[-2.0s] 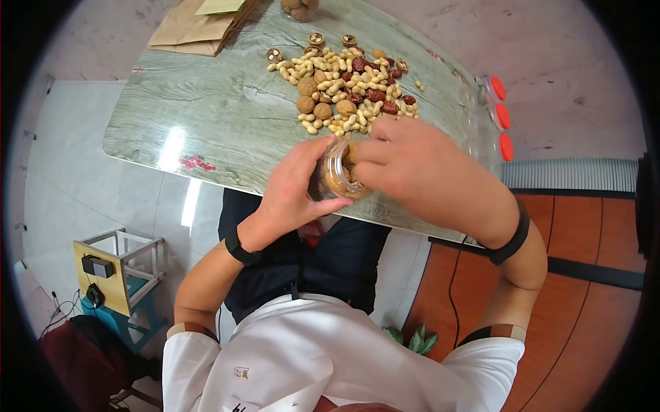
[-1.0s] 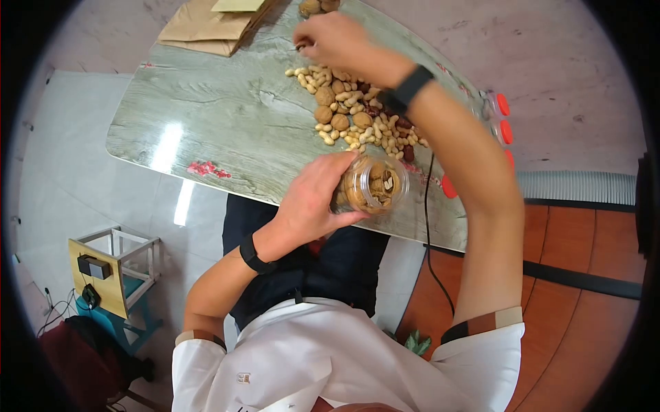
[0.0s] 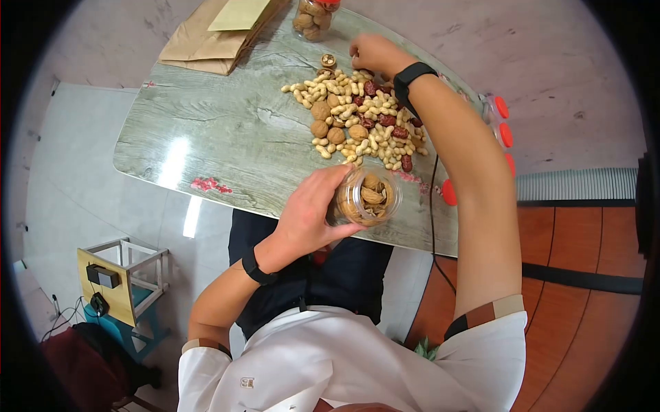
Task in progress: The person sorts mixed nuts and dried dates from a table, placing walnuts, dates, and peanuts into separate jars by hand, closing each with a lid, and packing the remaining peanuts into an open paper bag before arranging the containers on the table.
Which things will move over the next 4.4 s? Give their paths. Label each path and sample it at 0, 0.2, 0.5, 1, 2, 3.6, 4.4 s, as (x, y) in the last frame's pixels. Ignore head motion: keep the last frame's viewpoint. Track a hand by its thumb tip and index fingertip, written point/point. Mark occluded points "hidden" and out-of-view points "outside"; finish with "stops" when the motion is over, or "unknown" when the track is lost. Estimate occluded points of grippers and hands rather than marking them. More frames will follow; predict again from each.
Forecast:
cracked walnut half: (355, 54) (362, 45) (385, 157) (368, 192) (373, 185) hidden hidden
cracked walnut half: (324, 73) (324, 73) (324, 73) (324, 73) (357, 68) hidden hidden
right hand: (353, 62)/(352, 51) (355, 55)/(358, 44) (395, 162)/(394, 143) (386, 200)/(390, 194) (359, 64)/(354, 56) (362, 79)/(356, 69) (381, 206)/(380, 194)

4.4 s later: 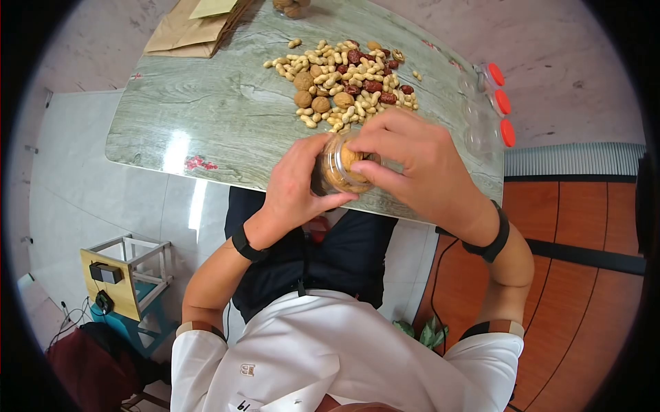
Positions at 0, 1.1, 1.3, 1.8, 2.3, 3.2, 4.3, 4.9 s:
clear plastic jar: (341, 165) (350, 163) (349, 163) (350, 164) (366, 168) (356, 164) (339, 169) (339, 169)
red jar lid: (447, 160) (447, 160) (448, 157) (451, 146) (449, 148) (403, 154) (345, 169) (345, 169)
left hand: (351, 195)/(333, 137) (354, 196)/(332, 135) (353, 195)/(329, 131) (355, 197)/(326, 121) (359, 189)/(369, 143) (373, 188)/(325, 101) stops
right hand: (363, 165)/(362, 152) (443, 133)/(446, 117) (444, 166)/(446, 136) (446, 152)/(450, 134) (443, 153)/(448, 138) (395, 169)/(420, 143) (366, 192)/(362, 144) (351, 198)/(366, 149)

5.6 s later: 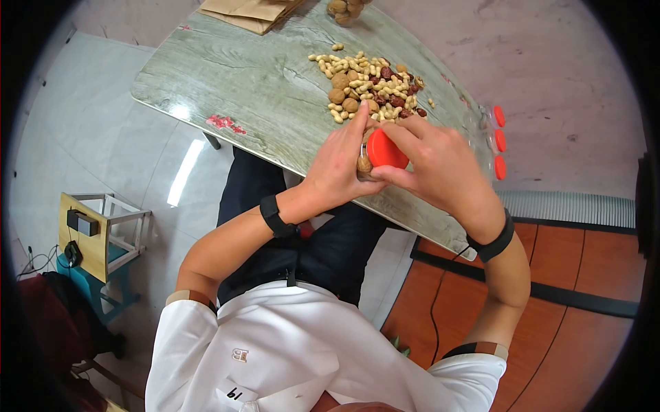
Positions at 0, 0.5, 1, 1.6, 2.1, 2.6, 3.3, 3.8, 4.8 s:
clear plastic jar: (371, 154) (374, 153) (392, 130) (389, 26) (382, 22) stops
red jar lid: (388, 149) (391, 150) (410, 118) (402, 9) (395, 7) stops
clear plastic jar: (488, 165) (488, 165) (488, 165) hidden hidden (488, 166) (426, 196) (374, 175) (362, 152)
red jar lid: (499, 167) (499, 167) (499, 167) (499, 167) (499, 167) (505, 167) (435, 195) (412, 188) hidden
left hand: (385, 179)/(363, 97) (386, 182)/(364, 100) (414, 173)/(375, 60) (339, 148)/(331, 83) (338, 151)/(343, 98) (337, 150)/(349, 116) (399, 221)/(423, 154) (379, 200)/(402, 150) (377, 188)/(369, 122)
right hand: (383, 176)/(383, 130) (392, 177)/(388, 129) (375, 165)/(419, 87) (377, 24)/(406, 12) (371, 26)/(388, 10) (500, 145)/(518, 139) (424, 205)/(455, 168) (407, 205)/(430, 165) (446, 134)/(451, 121)

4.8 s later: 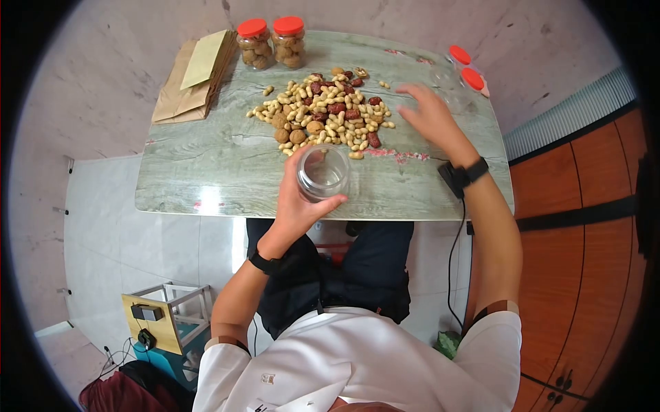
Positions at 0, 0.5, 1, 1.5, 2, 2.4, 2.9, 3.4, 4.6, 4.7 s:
handful of whole walnuts: (280, 128) (280, 128) (276, 131) (274, 134) (266, 132) (308, 130) (326, 192) hidden hidden hidden
pair of whole walnuts: (306, 132) (306, 132) (306, 132) (306, 132) (306, 132) (306, 132) (306, 132) (292, 131) (302, 137) (302, 137)
right hand: (400, 108)/(399, 92) (290, 123)/(277, 113) (285, 134)/(278, 130) (281, 136)/(271, 129) (275, 138)/(264, 127) (321, 137)/(301, 120) (331, 173)/(321, 161) (301, 135)/(292, 132) (307, 134)/(298, 135) (307, 133)/(299, 133)

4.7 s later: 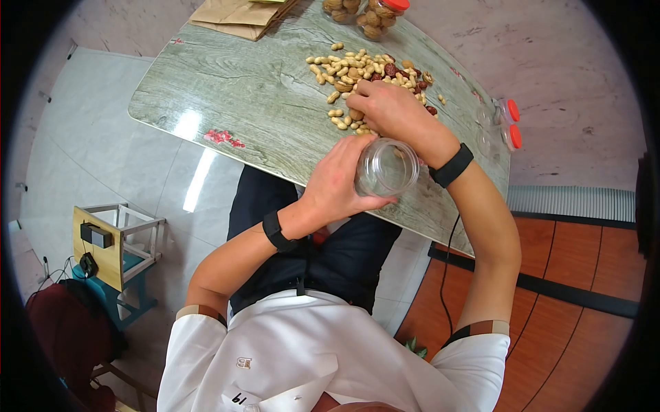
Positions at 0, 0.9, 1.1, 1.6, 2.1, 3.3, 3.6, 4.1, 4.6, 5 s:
pair of whole walnuts: (356, 111) (412, 165) (380, 171) (383, 172) hidden (382, 170) (380, 170) hidden hidden hidden
cracked walnut half: (428, 77) (428, 77) (428, 77) (432, 77) (410, 59) hidden hidden hidden hidden hidden
walnut: (354, 73) (354, 73) (354, 73) (354, 73) (354, 73) (354, 73) (353, 73) (351, 73) (423, 140) (379, 170)
right hand: (368, 111)/(359, 108) (420, 176)/(411, 151) (422, 176)/(409, 157) (437, 78)/(431, 66) (406, 60)/(407, 54) (408, 161)/(412, 143) (352, 88)/(346, 74) (357, 85)/(352, 73) (428, 155)/(421, 125) (394, 123)/(390, 106)

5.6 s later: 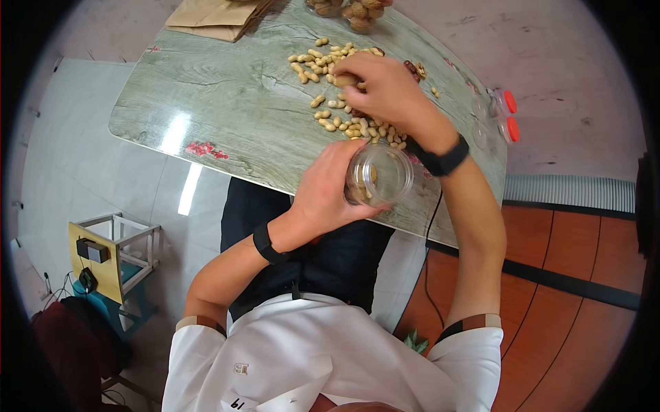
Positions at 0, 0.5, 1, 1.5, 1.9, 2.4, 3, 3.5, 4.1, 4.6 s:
cracked walnut half: (344, 80) (369, 173) (364, 174) hidden hidden hidden hidden hidden hidden hidden
walnut shell piece: (422, 70) (422, 70) (419, 67) (442, 146) (377, 173) hidden hidden hidden hidden hidden
walnut shell piece: hidden hidden hidden hidden hidden (428, 124) (366, 175) (368, 174) (368, 174) hidden
walnut shell piece: hidden hidden hidden hidden hidden hidden hidden hidden (423, 127) (369, 173)
right hand: (350, 84)/(338, 69) (427, 162)/(424, 141) (418, 69)/(415, 60) (432, 149)/(429, 123) (439, 122)/(438, 112) (429, 134)/(426, 122) (433, 132)/(431, 117) (409, 125)/(417, 122) (425, 134)/(432, 121) (429, 145)/(431, 127)

